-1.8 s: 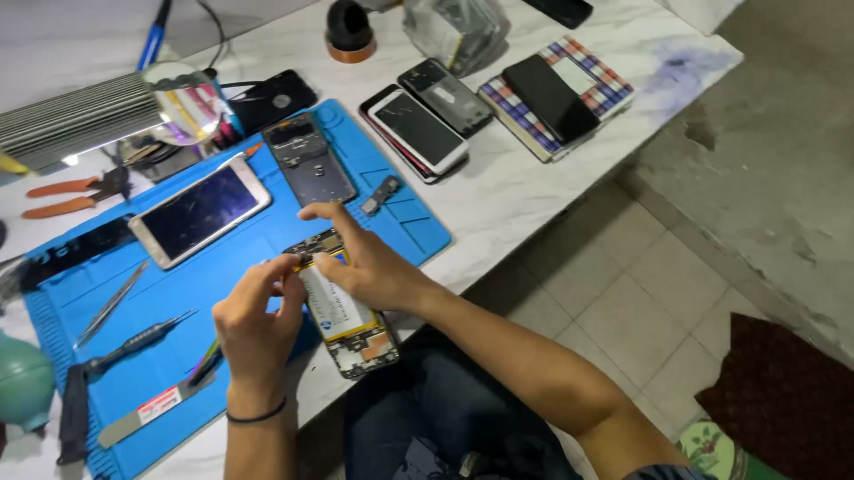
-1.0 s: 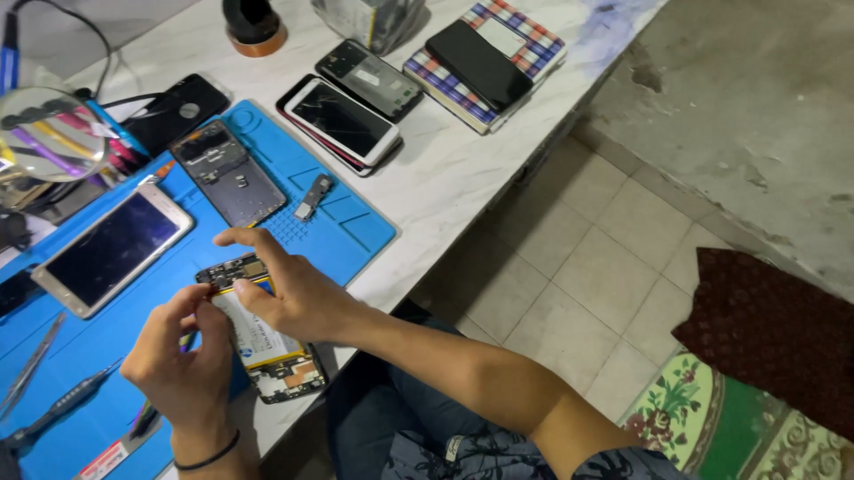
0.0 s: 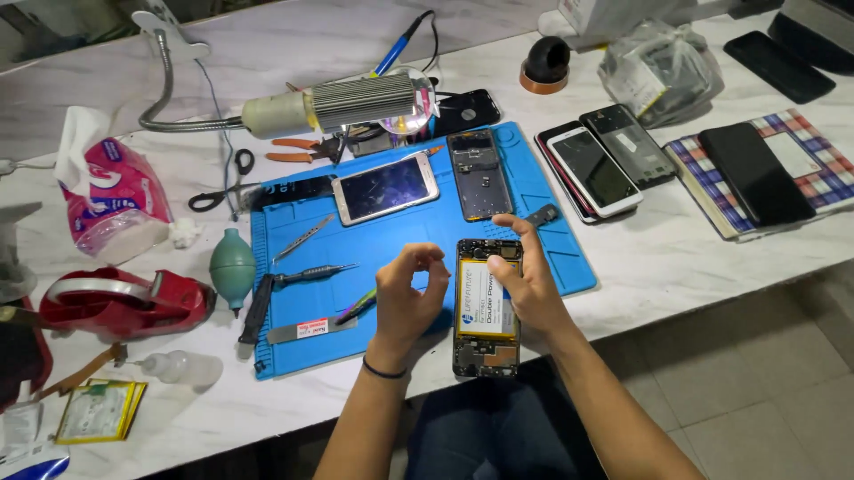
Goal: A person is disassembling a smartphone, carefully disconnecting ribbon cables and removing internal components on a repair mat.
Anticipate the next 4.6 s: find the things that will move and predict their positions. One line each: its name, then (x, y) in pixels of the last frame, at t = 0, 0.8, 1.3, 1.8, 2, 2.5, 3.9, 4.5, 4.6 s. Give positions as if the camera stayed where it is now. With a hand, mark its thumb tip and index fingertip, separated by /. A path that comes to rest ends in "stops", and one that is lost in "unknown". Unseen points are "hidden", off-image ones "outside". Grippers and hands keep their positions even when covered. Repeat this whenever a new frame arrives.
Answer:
left hand: (438, 259)/(442, 258) (474, 295)/(455, 309) (491, 295)/(468, 305) (451, 264)/(456, 251) (454, 252)/(449, 227) (456, 261)/(464, 242) stops
right hand: (472, 265)/(467, 222) (484, 266)/(482, 230) (488, 262)/(487, 228) (491, 262)/(492, 229) (492, 266)/(491, 233) (487, 267)/(485, 236) (479, 269)/(477, 244) (463, 262)/(470, 243) (459, 258)/(470, 240)

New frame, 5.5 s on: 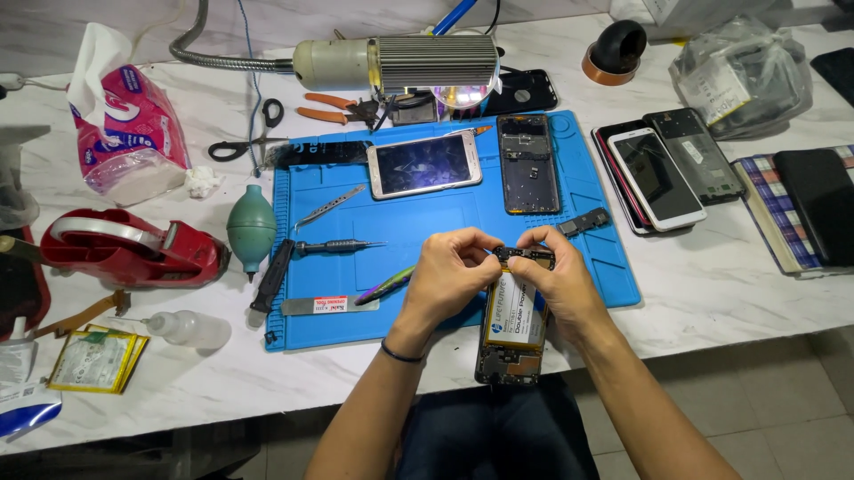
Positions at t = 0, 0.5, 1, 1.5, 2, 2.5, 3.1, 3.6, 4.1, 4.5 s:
opened smartphone with exposed battery: (515, 315) (515, 315) (513, 313) (512, 314) (514, 313) (516, 312) (520, 302) (524, 295) stops
left hand: (496, 263)/(504, 249) (496, 261)/(504, 248) (501, 258)/(499, 246) (505, 258)/(502, 246) (506, 258)/(503, 244) (505, 259)/(506, 244) (493, 246)/(494, 232) (490, 242)/(490, 226) stops
right hand: (500, 267)/(516, 250) (500, 271)/(513, 252) (492, 268)/(509, 248) (496, 266)/(505, 250) (501, 267)/(507, 245) (497, 268)/(509, 251) (513, 268)/(523, 229) (506, 266)/(514, 255) stops

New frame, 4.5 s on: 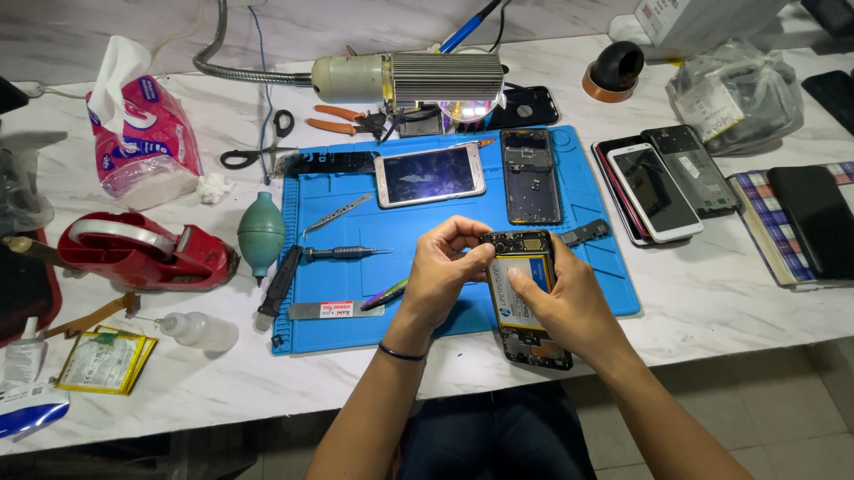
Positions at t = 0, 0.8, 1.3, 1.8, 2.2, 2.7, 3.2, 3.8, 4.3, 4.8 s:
opened smartphone with exposed battery: (526, 300) (531, 302) (528, 300) (528, 300) (530, 301) (538, 304) (545, 304) (544, 307) (546, 303) (540, 312)
left hand: (493, 247)/(491, 234) (498, 248)/(497, 232) (496, 248)/(492, 235) (494, 249)/(491, 236) (497, 252)/(493, 238) (502, 253)/(501, 236) (503, 253)/(508, 248) (503, 254)/(517, 253) (503, 255)/(512, 253) (509, 259)/(516, 256)
right hand: (510, 268)/(515, 254) (514, 268)/(518, 252) (511, 271)/(515, 253) (510, 273)/(515, 257) (512, 272)/(515, 254) (519, 272)/(521, 254) (524, 271)/(527, 249) (523, 271)/(529, 251) (523, 258)/(528, 261) (524, 252)/(535, 272)

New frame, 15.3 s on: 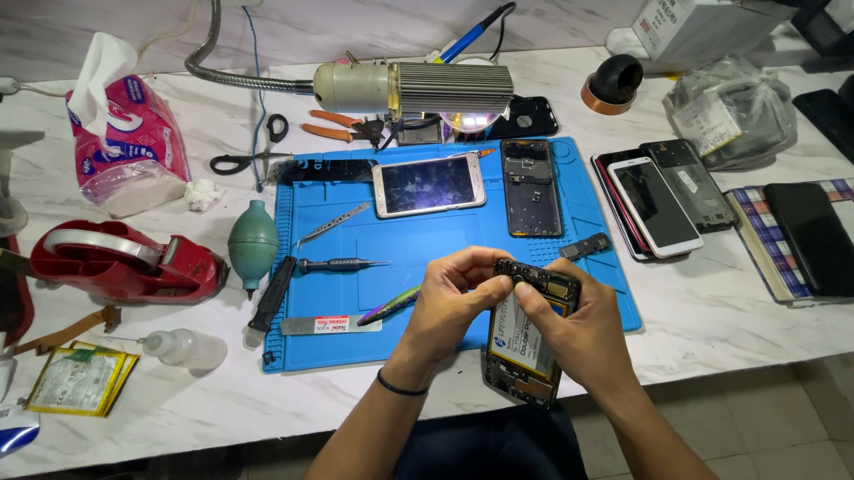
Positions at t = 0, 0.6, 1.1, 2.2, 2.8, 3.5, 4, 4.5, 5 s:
opened smartphone with exposed battery: (528, 333) (533, 334) (531, 333) (537, 333) (501, 247) (498, 235) (494, 243) stops
left hand: (516, 282)/(519, 262) (519, 283)/(523, 257) (514, 282)/(520, 259) (517, 283)/(522, 259) (498, 193)/(499, 173) (490, 189)/(493, 163) (490, 192)/(491, 169) (489, 195)/(491, 173) (494, 193)/(499, 171)
right hand: (518, 287)/(528, 302) (523, 286)/(532, 302) (517, 287)/(529, 302) (522, 287)/(535, 304) (490, 194)/(503, 209) (496, 194)/(499, 206) (490, 203)/(496, 214) stops

